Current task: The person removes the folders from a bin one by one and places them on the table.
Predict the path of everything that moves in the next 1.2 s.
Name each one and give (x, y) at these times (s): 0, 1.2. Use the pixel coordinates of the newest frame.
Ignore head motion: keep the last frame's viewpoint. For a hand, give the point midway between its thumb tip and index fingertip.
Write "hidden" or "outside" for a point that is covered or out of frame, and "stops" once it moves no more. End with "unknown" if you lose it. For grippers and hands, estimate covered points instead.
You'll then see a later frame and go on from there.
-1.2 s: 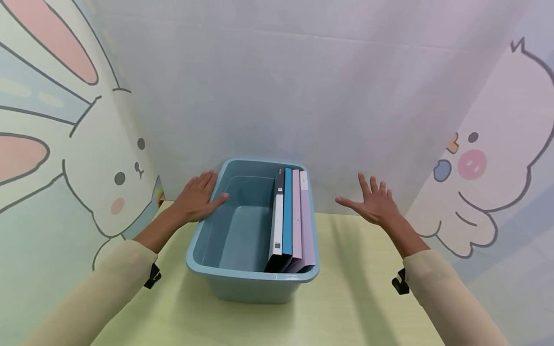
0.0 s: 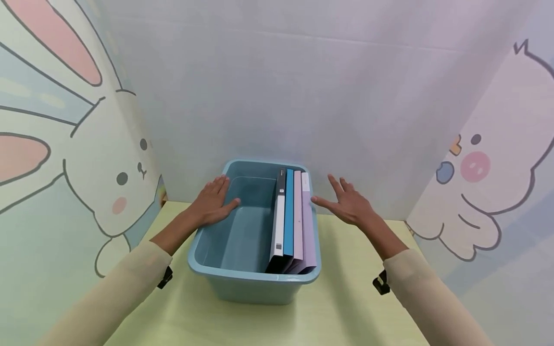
right hand: (325, 187) (277, 198)

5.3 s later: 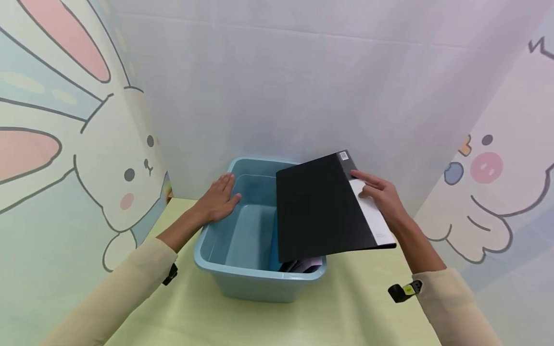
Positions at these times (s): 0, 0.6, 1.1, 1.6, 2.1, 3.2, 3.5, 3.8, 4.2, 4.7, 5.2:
black folder with white label: (329, 208) (355, 207) (379, 212) (375, 232) (360, 250) (360, 258) (360, 258) (361, 258) (360, 257) (360, 256) (368, 258)
right hand: (358, 181) (391, 188) (416, 197) (405, 215) (386, 233) (388, 253) stops

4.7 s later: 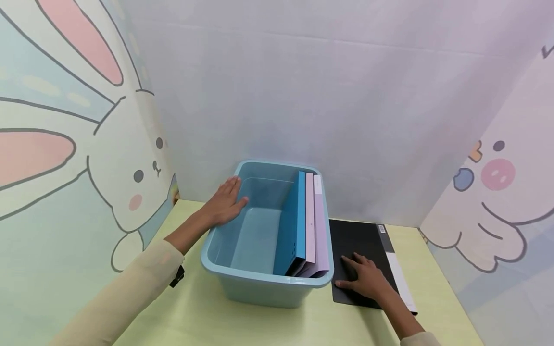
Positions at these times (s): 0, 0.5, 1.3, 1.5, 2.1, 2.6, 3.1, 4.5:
black folder with white label: (367, 262) (376, 264) (397, 265) (402, 266) (408, 266) (409, 266) (410, 266) (415, 261)
right hand: (343, 273) (352, 275) (375, 276) (381, 276) (388, 277) (388, 277) (388, 274) (352, 220)

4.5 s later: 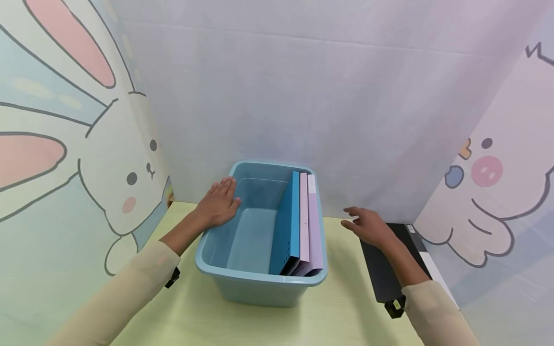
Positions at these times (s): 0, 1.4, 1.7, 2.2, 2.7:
blue folder: (287, 223) (287, 223) (285, 223) (280, 223) (275, 221)
right hand: (345, 219) (297, 203) (291, 203) (278, 202) (270, 201)

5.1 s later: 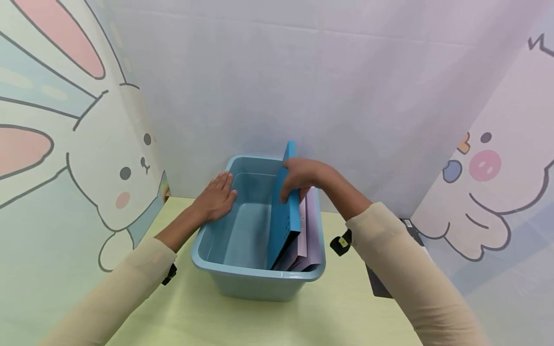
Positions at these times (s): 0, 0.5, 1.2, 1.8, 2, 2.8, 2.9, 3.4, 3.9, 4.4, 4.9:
blue folder: (284, 208) (298, 206) (306, 204) (315, 204) (322, 204) (347, 208) (351, 210) (370, 215) (379, 221) (372, 233) (362, 249)
right hand: (281, 181) (301, 175) (319, 171) (336, 173) (343, 175) (380, 187) (384, 189) (405, 198) (414, 207) (403, 220) (389, 235)

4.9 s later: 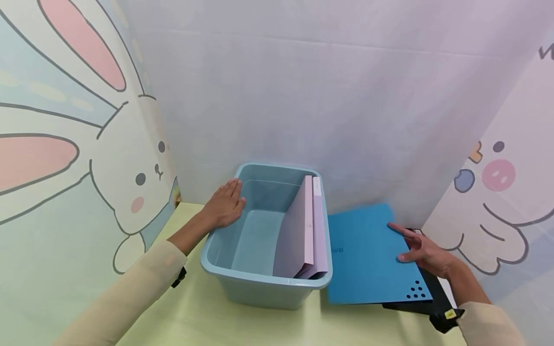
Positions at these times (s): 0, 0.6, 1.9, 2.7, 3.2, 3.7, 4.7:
blue folder: (371, 258) (365, 262) (362, 267) (363, 266) (374, 266) (388, 267) (393, 267)
right hand: (399, 244) (391, 252) (358, 259) (329, 264) (340, 264) (353, 265) (359, 267)

